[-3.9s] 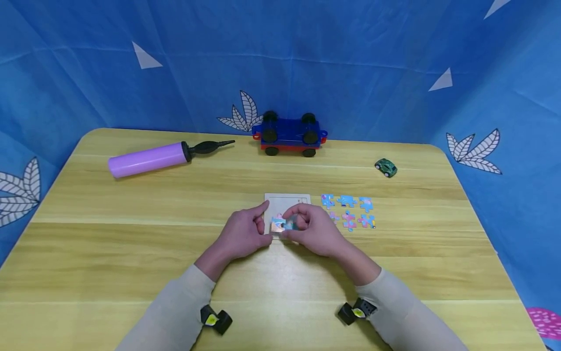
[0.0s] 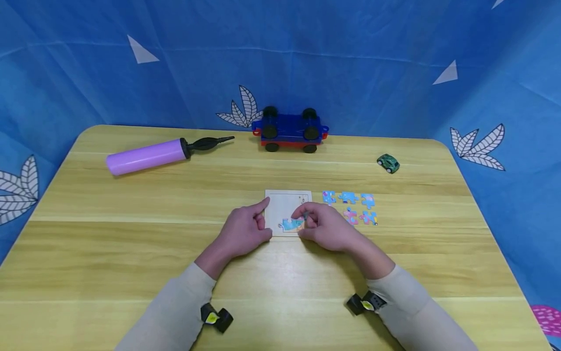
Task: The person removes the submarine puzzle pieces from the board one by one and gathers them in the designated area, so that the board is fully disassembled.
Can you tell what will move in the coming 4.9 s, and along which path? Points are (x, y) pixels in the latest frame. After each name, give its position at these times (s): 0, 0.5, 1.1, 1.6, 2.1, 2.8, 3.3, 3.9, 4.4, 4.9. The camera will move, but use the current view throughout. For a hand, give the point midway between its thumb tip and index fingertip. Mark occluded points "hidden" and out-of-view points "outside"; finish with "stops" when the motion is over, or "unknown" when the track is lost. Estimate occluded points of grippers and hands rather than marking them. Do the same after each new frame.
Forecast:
light blue edge puzzle piece: (290, 224) (291, 224) (290, 226) (290, 226) (290, 227) (288, 229) (289, 230) (323, 237) (345, 239) (352, 240)
right hand: (297, 225) (297, 226) (298, 226) (296, 227) (296, 228) (294, 229) (295, 232) (327, 240) (349, 241) (356, 241)

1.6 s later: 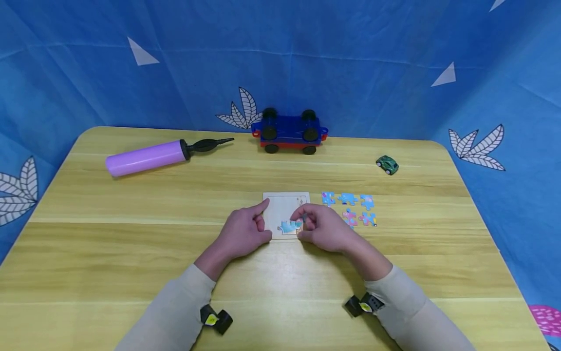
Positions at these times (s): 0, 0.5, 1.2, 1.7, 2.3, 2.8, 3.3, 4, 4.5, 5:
light blue edge puzzle piece: (289, 227) (289, 228) (287, 229) (288, 231) (322, 238) (344, 240) (351, 240) (353, 241) (348, 237) hidden
right hand: (296, 228) (295, 229) (293, 230) (294, 233) (326, 240) (349, 242) (356, 242) (359, 242) (342, 235) (319, 230)

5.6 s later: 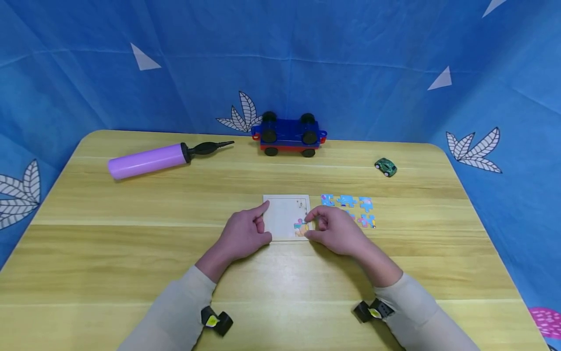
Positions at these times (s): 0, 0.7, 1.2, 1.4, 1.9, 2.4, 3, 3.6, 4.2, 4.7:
orange, teal and pink corner puzzle piece: (301, 229) (298, 227) (295, 226) (294, 225) (293, 224) (294, 224) (312, 227) (338, 232) (360, 238) (369, 240)
right hand: (307, 228) (303, 226) (299, 226) (298, 225) (295, 225) (297, 226) (315, 228) (341, 234) (361, 239) (370, 241)

